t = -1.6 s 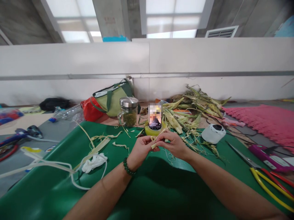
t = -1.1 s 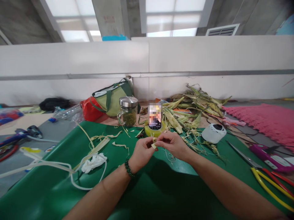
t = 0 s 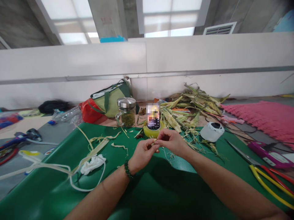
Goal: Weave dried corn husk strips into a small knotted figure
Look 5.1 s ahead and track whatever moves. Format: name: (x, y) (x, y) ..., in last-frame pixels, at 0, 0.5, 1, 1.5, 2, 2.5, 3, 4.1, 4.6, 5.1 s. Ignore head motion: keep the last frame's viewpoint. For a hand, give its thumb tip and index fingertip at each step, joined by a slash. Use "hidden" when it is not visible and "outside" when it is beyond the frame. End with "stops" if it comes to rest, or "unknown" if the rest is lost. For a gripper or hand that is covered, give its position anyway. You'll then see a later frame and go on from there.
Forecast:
left hand: (161, 145)/(162, 149) (156, 143)/(157, 149) (156, 142)/(156, 149) (154, 144)/(156, 149) (155, 141)/(156, 149) (158, 142)/(158, 145) (156, 144)/(160, 147) (160, 144)/(158, 142) (160, 144)/(161, 142) (160, 143)/(161, 143)
right hand: (154, 142)/(159, 142) (155, 140)/(154, 134) (156, 141)/(152, 132) (157, 141)/(153, 131) (157, 140)/(155, 128) (158, 138)/(157, 140) (157, 144)/(159, 147) (160, 137)/(160, 135) (158, 138)/(158, 140) (154, 140)/(157, 142)

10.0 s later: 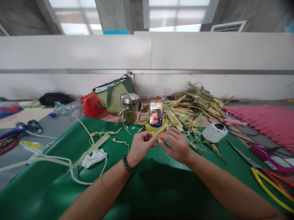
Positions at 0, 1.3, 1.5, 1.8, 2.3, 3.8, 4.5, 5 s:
right hand: (161, 138)/(157, 139) (158, 146)/(151, 143) (159, 142)/(152, 142) (160, 142)/(153, 140) (157, 140)/(158, 142) (160, 135)/(162, 135) (159, 136)/(161, 137) (161, 138)/(163, 134)

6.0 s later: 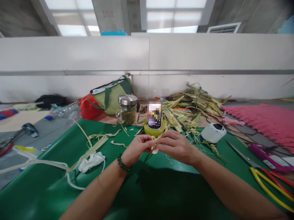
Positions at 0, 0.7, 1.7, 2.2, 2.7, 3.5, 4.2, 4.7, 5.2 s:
left hand: (160, 142)/(156, 145) (161, 139)/(156, 140) (161, 139)/(156, 142) (162, 145)/(161, 145) (160, 139)/(158, 143) (160, 144)/(161, 146) (162, 143)/(159, 135) (156, 136)/(153, 143) (154, 135)/(153, 142)
right hand: (159, 147)/(156, 149) (160, 136)/(162, 143) (160, 141)/(158, 144) (159, 139)/(161, 143) (161, 136)/(161, 132) (159, 143)/(163, 146) (158, 139)/(161, 140) (159, 136)/(164, 140) (161, 134)/(164, 139)

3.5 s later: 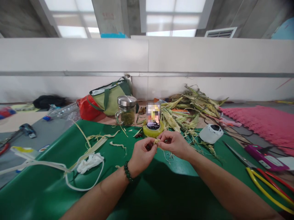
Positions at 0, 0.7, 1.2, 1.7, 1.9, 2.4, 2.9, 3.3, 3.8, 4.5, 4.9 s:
knotted corn husk strip: (157, 142) (156, 140) (155, 139) (155, 140) (155, 140) (156, 140) (155, 142) (156, 144) (157, 147) (159, 150) (155, 148)
left hand: (158, 144)/(159, 146) (160, 143)/(157, 135) (155, 137)/(151, 143) (152, 136)/(151, 143) (151, 135)/(150, 142) (154, 136)/(153, 140) (153, 139)/(151, 147) (155, 142)/(152, 149) (153, 143)/(151, 152) (156, 151)/(147, 161) (161, 159)/(158, 141)
right hand: (158, 143)/(162, 146) (156, 140)/(160, 141) (157, 136)/(162, 141) (159, 135)/(163, 140) (159, 134)/(163, 138) (161, 137)/(164, 140) (159, 135)/(162, 139) (152, 144)/(155, 143) (159, 149)/(165, 155) (159, 149)/(163, 155) (153, 151)/(152, 150)

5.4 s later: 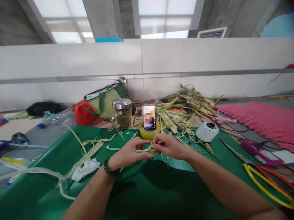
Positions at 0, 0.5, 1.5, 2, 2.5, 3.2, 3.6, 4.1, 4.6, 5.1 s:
knotted corn husk strip: (151, 150) (151, 148) (151, 145) (152, 142) (148, 141) (150, 145) (149, 144) (143, 140) (147, 143) (147, 145)
left hand: (153, 156)/(154, 143) (157, 153)/(159, 151) (161, 148)/(158, 151) (155, 144)/(152, 152) (150, 137)/(151, 145) (154, 144)/(150, 155) (151, 143)/(147, 154) (148, 138)/(144, 149) (150, 142)/(145, 149) (148, 141)/(142, 149)
right hand: (151, 145)/(155, 148) (153, 148)/(154, 152) (153, 142)/(154, 144) (157, 137)/(158, 134) (154, 135)/(158, 137) (151, 147)/(159, 151) (152, 148)/(159, 151) (154, 138)/(157, 143) (149, 152)/(161, 159) (150, 153)/(164, 157)

